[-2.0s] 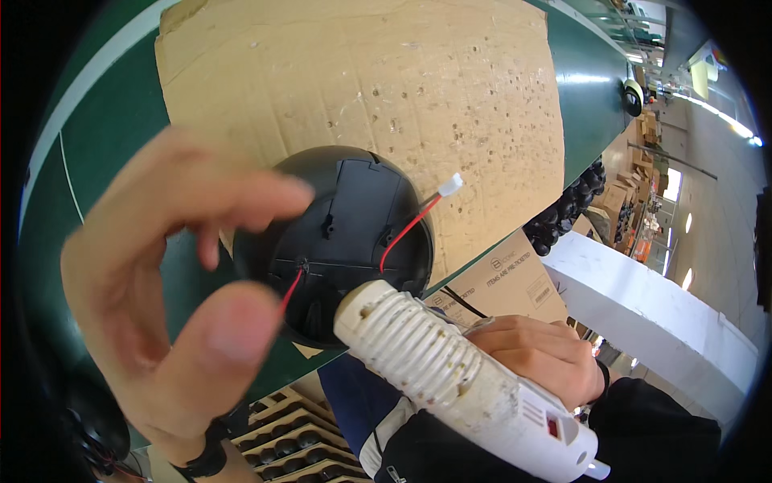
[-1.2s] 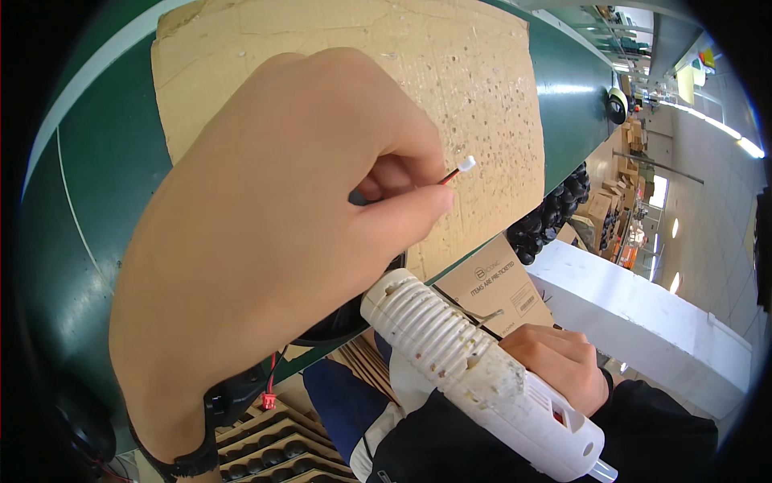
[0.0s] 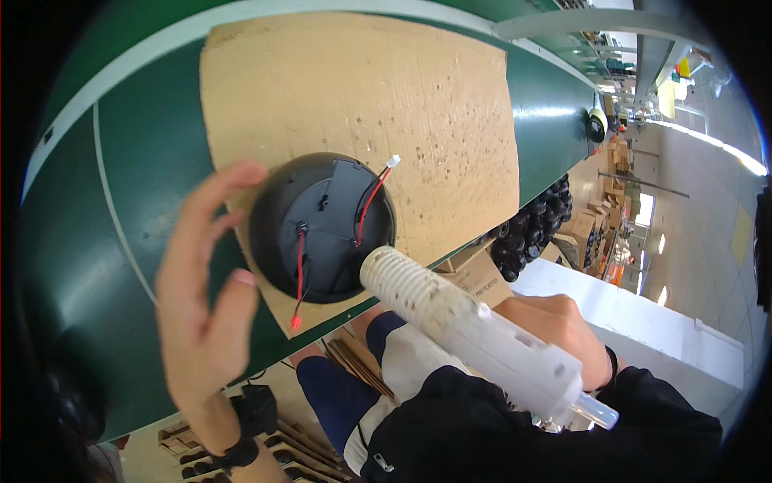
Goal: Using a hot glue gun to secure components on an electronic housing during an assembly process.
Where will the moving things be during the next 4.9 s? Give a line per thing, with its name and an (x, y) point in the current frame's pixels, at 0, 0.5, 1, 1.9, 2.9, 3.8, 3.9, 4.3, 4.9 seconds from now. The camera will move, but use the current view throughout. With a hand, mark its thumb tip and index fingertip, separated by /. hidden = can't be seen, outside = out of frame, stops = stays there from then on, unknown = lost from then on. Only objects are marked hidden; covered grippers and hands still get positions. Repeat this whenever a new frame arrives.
white hot glue gun: (476, 336) (577, 226) (428, 135) hidden hidden (434, 137) stops
round black housing with wires: (322, 227) (330, 223) outside hidden hidden hidden hidden hidden hidden
left hand: (255, 273)/(241, 161) (359, 266)/(282, 166) outside unknown
right hand: (492, 379)/(491, 333) (519, 202)/(520, 202) (407, 138)/(418, 101) unknown

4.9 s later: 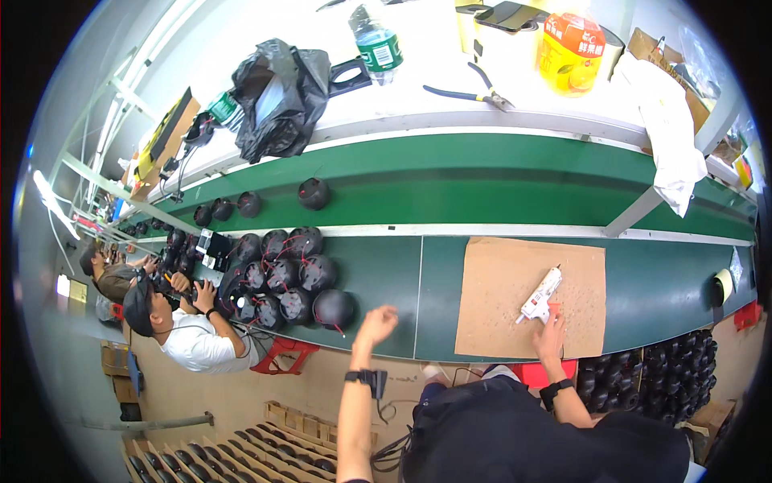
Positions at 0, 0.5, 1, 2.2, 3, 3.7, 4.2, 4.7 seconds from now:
white hot glue gun: (542, 296) (545, 300) (552, 306) (514, 308) (493, 314) (501, 316) stops
left hand: (393, 318)/(394, 310) (338, 205)/(312, 211) (353, 198)/(321, 201) (480, 288)/(479, 282) (477, 285)/(474, 282) (487, 297)/(496, 286) (517, 310)/(515, 307) (516, 297)/(512, 293)
right hand: (538, 334)/(552, 310) (543, 334)/(566, 313) (556, 340)/(575, 321) (520, 350)/(518, 346) (503, 357)/(507, 345) (508, 360)/(510, 349) (512, 367)/(516, 354) (512, 365)/(518, 354)

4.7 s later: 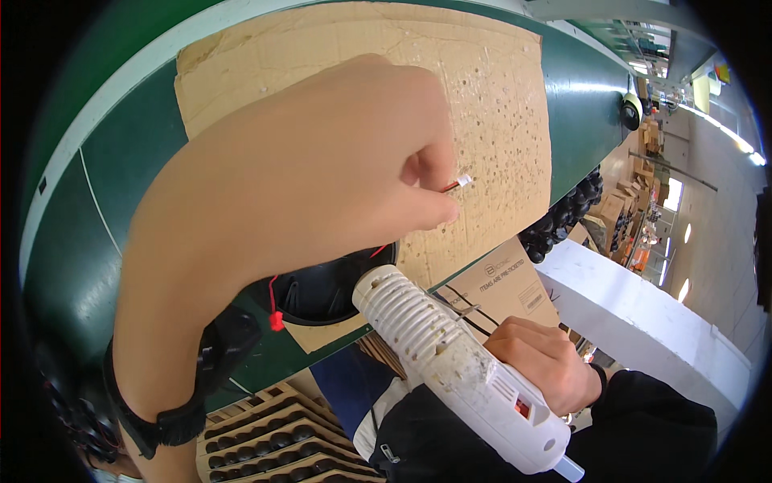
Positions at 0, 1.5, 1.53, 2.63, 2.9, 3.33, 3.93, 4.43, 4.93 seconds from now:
white hot glue gun: (461, 368) (476, 361) (477, 361) (540, 313) (514, 346) (453, 381) (459, 368) (477, 365) (483, 375)
round black housing with wires: (323, 263) (323, 263) (323, 263) (323, 263) (323, 263) (326, 234) (328, 234) (329, 234) (378, 160)
left hand: (424, 199)/(400, 185) (359, 223)/(370, 206) (359, 226)/(369, 208) (313, 327)/(246, 198) (326, 222)/(346, 181) (305, 138)/(306, 157) (301, 140)/(313, 158) (275, 139)/(297, 149) (255, 312)/(220, 169)
right hand: (482, 389)/(486, 357) (493, 385)/(496, 355) (492, 384)/(496, 354) (545, 355)/(544, 339) (525, 378)/(512, 346) (481, 390)/(478, 356) (485, 387)/(487, 355) (494, 386)/(494, 347) (506, 397)/(504, 358)

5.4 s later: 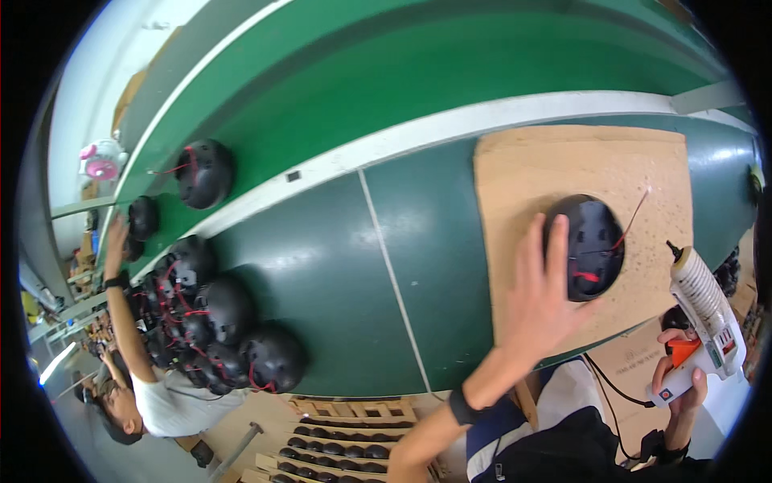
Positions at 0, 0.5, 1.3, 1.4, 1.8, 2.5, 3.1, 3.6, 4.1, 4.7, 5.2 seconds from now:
white hot glue gun: (706, 316) (673, 333) (641, 371) (641, 370) (571, 416) (540, 413) (554, 410) (554, 408) (548, 385) (538, 380) (551, 375)
round black housing with wires: (205, 173) (205, 173) (470, 300) stops
left hand: (594, 301)/(558, 207) (225, 152)/(168, 192) (501, 339)/(488, 322) (499, 343)/(495, 335) (458, 310)/(441, 307) (471, 299)/(448, 298) (441, 338)/(428, 332) (429, 335)/(424, 321) (483, 294)/(490, 275) (493, 248)/(482, 254) (442, 265)/(443, 275)
right hand: (696, 367)/(682, 327) (645, 389)/(644, 359) (612, 416)/(608, 393) (609, 417)/(605, 391) (579, 429)/(574, 406) (552, 432)/(558, 402) (563, 433)/(568, 407) (561, 426)/(564, 398) (564, 404)/(568, 376) (563, 405)/(567, 372) (568, 405)/(573, 373)

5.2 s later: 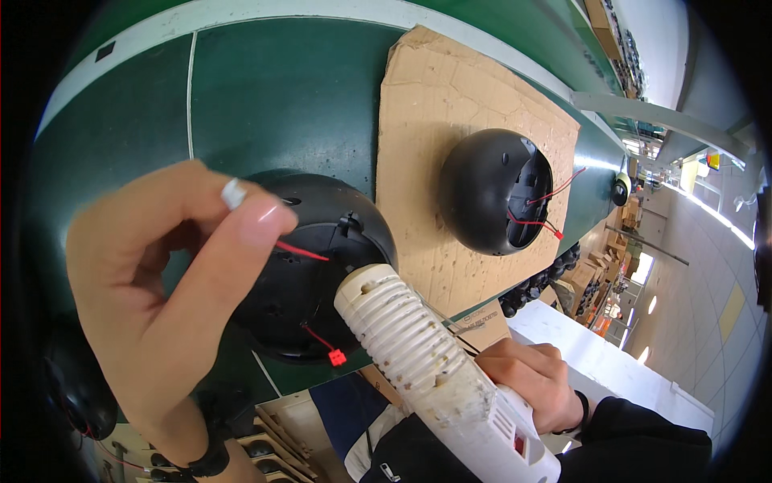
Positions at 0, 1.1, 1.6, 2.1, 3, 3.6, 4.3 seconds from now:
white hot glue gun: (440, 377) (477, 381) (614, 206) (530, 164) (540, 176) hidden hidden
round black housing with wires: (495, 192) (495, 192) (495, 192) (495, 192) (466, 166) hidden hidden
round black housing with wires: (309, 266) (309, 266) (315, 260) (318, 308) outside hidden hidden
left hand: (250, 203)/(251, 228) (227, 311)/(215, 207) (343, 315)/(238, 193) (351, 326)/(231, 263) (268, 479)/outside unknown
right hand: (469, 407)/(472, 369) (489, 414)/(486, 380) (596, 238)/(603, 216) (488, 206)/(526, 167) (428, 153)/(513, 104) unknown

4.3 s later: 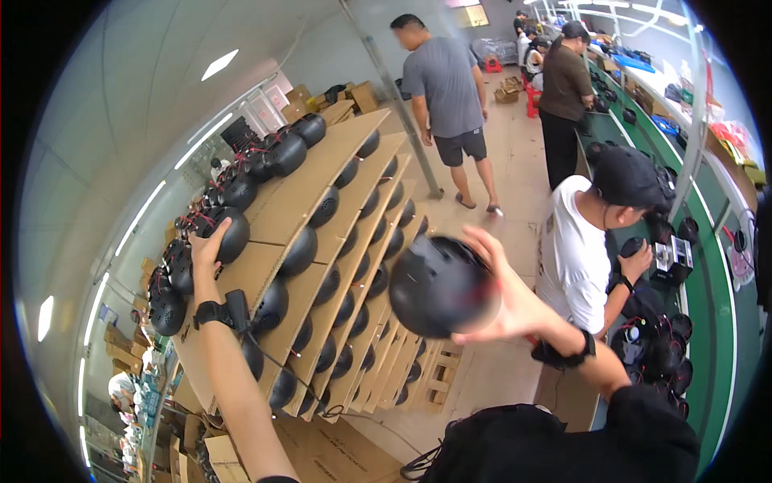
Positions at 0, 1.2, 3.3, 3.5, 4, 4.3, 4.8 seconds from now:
round black housing with wires: (442, 287) (257, 189) hidden hidden hidden hidden hidden
left hand: (229, 219)/(194, 232) (219, 242)/(184, 237) outside/(565, 459) outside/(567, 461) outside/(566, 459) stops
right hand: (456, 342)/(464, 229) (276, 210)/(278, 200) unknown

